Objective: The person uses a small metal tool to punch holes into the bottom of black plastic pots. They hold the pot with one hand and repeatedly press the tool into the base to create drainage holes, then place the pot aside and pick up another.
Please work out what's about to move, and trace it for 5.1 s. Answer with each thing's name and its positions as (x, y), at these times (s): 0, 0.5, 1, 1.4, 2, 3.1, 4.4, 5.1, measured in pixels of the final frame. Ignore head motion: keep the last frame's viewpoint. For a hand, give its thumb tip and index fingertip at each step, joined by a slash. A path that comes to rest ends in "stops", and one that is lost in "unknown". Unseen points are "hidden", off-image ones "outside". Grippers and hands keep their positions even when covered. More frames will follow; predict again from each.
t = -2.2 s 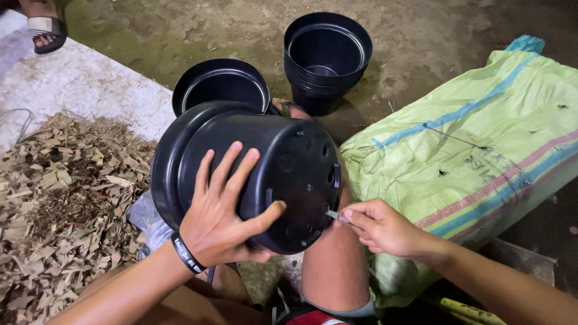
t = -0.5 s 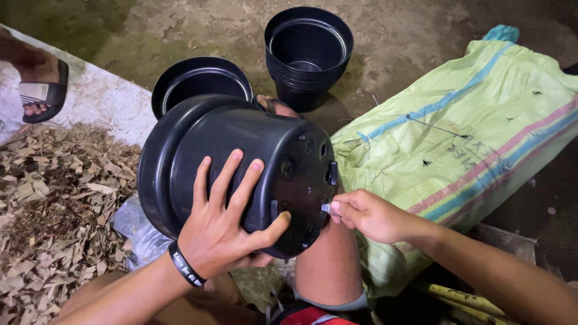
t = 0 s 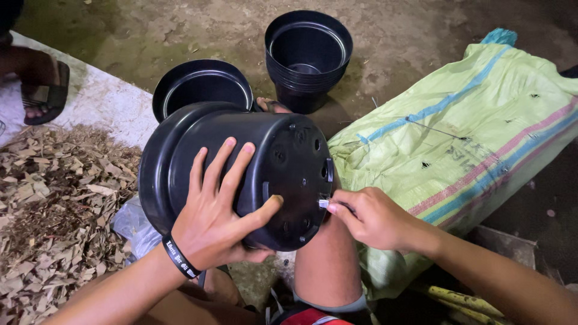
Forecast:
black plastic pot: (237, 176) (234, 178) (234, 176) (234, 173) (235, 171) (231, 176) (212, 152) (221, 155)
small metal knife: (332, 206) (340, 206) (325, 197) (328, 201) (330, 207) (316, 179) (333, 170) (320, 183)
left hand: (265, 254)/(280, 201) (266, 255)/(277, 194) (269, 252)/(281, 198) (273, 249)/(289, 210) (271, 251)/(291, 217) (261, 227)/(251, 155) (247, 216)/(242, 167) (268, 228)/(283, 193)
right hand: (334, 209)/(336, 212) (336, 214)/(336, 207) (332, 208)/(338, 193) (334, 203)/(333, 209) (334, 208)/(330, 216) (308, 188)/(313, 181) (334, 174)/(333, 165) (331, 190)/(319, 180)

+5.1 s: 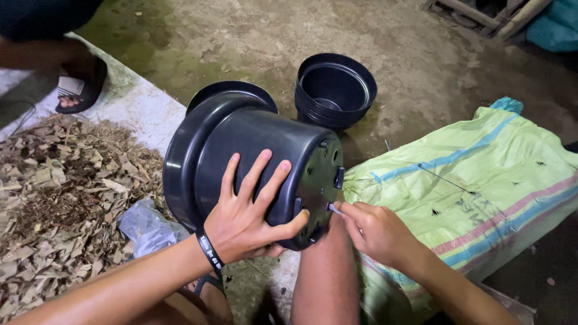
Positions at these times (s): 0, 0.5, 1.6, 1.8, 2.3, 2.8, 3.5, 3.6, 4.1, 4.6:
black plastic pot: (254, 170) (255, 170) (266, 172) (266, 171) (284, 168) (275, 176) (270, 204) (270, 208) (268, 210) (262, 211)
small metal knife: (337, 210) (338, 216) (376, 189) (364, 178) (380, 168) (369, 163) (359, 189) (357, 201) (351, 204) (341, 207)
left hand: (285, 246)/(308, 214) (285, 248)/(306, 221) (290, 237)/(282, 174) (295, 239)/(288, 179) (267, 232)/(271, 159) (260, 259)/(298, 191) (271, 264)/(283, 189) (278, 261)/(282, 187) (286, 272)/(289, 200) (290, 283)/(297, 222)
right hand: (346, 219)/(336, 207) (338, 218)/(328, 215) (362, 200)/(355, 194) (341, 197)/(351, 189) (350, 199)/(357, 165) (341, 197)/(342, 155) (367, 198)/(370, 195) (368, 214)/(371, 206) (369, 227)/(363, 198) (366, 231)/(350, 197)

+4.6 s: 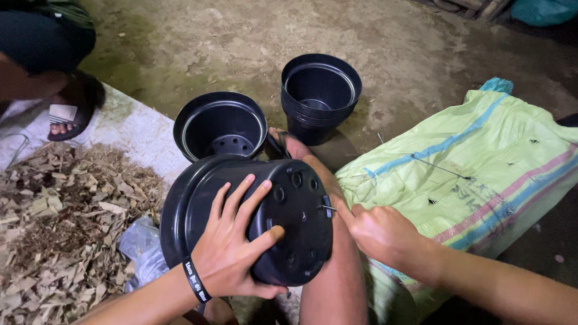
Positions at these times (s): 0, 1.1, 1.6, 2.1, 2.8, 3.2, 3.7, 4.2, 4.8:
small metal knife: (331, 208) (341, 213) (336, 215) (337, 211) (329, 210) (329, 205) (335, 207) (332, 209) (343, 188)
left hand: (282, 291)/(282, 229) (281, 292)/(281, 233) (281, 291)/(285, 235) (279, 292)/(284, 239) (274, 291)/(278, 229) (280, 292)/(283, 239) (275, 291)/(276, 232) (276, 283)/(267, 213) (274, 281)/(266, 213)
right hand: (357, 229)/(339, 197) (351, 223)/(345, 209) (343, 216)/(334, 216) (344, 214)/(347, 221) (343, 220)/(336, 201) (335, 214)/(342, 208) (340, 207)/(342, 217) (331, 220)/(327, 204) (330, 201)/(329, 199)

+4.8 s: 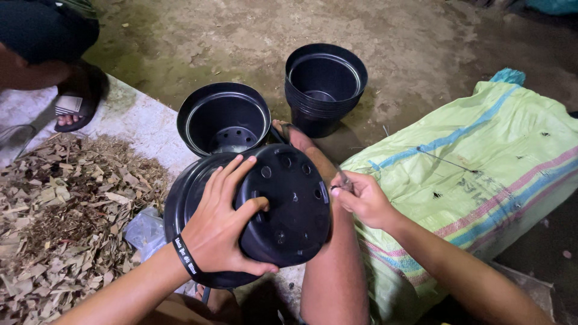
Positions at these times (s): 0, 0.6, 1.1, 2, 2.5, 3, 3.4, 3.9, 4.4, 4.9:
black plastic pot: (249, 213) (246, 211) (243, 211) (244, 208) (249, 209) (252, 211) (251, 214) (227, 187) (253, 190) (258, 208)
small metal knife: (344, 179) (334, 191) (335, 206) (337, 207) (355, 197) (335, 199) (359, 159) (387, 145) (348, 178) (347, 184)
left hand: (274, 269)/(265, 203) (276, 273)/(267, 207) (280, 283)/(283, 225) (281, 282)/(281, 224) (280, 275)/(274, 210) (280, 276)/(275, 209) (276, 273)/(267, 205) (251, 230)/(218, 169) (277, 255)/(271, 196) (243, 272)/(256, 171)
right hand: (331, 192)/(330, 191) (352, 199)/(343, 187) (346, 210)/(330, 206) (345, 211)/(329, 206) (345, 213)/(341, 202) (330, 200)/(328, 196) (350, 161)/(350, 170) (376, 150)/(361, 144) (327, 191)/(331, 178) (329, 196)/(324, 176)

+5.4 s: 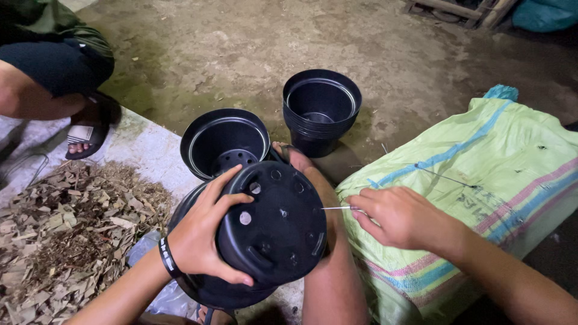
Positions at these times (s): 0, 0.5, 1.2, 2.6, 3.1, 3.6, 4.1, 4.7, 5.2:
small metal knife: (341, 208) (329, 215) (334, 221) (331, 228) (329, 226) (333, 219) (325, 215) (334, 222) (334, 221)
left hand: (249, 281)/(249, 197) (268, 297)/(265, 216) (276, 306)/(274, 231) (278, 308)/(279, 237) (274, 310)/(278, 235) (275, 308)/(279, 236) (276, 304)/(273, 223) (276, 309)/(285, 241) (280, 309)/(278, 233)
right hand: (358, 219)/(351, 206) (362, 235)/(339, 208) (353, 233)/(344, 222) (350, 240)/(350, 232) (341, 236)/(346, 232) (339, 220)/(336, 230) (351, 226)/(331, 206) (338, 217)/(339, 233) (347, 228)/(349, 229)

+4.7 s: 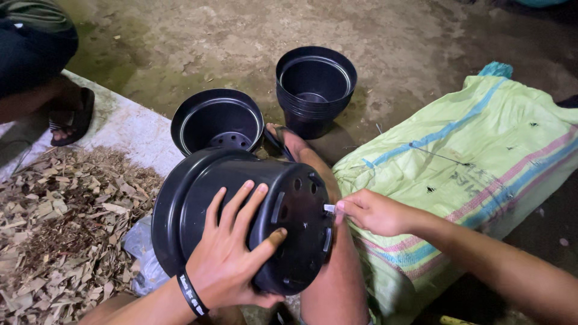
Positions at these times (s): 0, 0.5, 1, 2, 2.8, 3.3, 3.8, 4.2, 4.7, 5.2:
small metal knife: (331, 209) (332, 208) (361, 199) (358, 177) (324, 215) (330, 224) (329, 222) (338, 225) (336, 230) (327, 223)
left hand: (276, 300)/(284, 231) (280, 299)/(277, 223) (272, 287)/(262, 205) (265, 279)/(252, 194) (275, 274)/(259, 197) (283, 293)/(277, 225) (284, 287)/(276, 223) (283, 282)/(272, 217) (280, 291)/(274, 225) (277, 289)/(278, 225)
right hand: (336, 204)/(337, 220) (345, 215)/(347, 216) (361, 212)/(357, 212) (354, 182)/(346, 168) (358, 231)/(333, 201) (343, 224)/(349, 231) (342, 227)/(349, 230) (341, 232)/(341, 229) (342, 235)/(340, 238) (338, 227)/(343, 228)

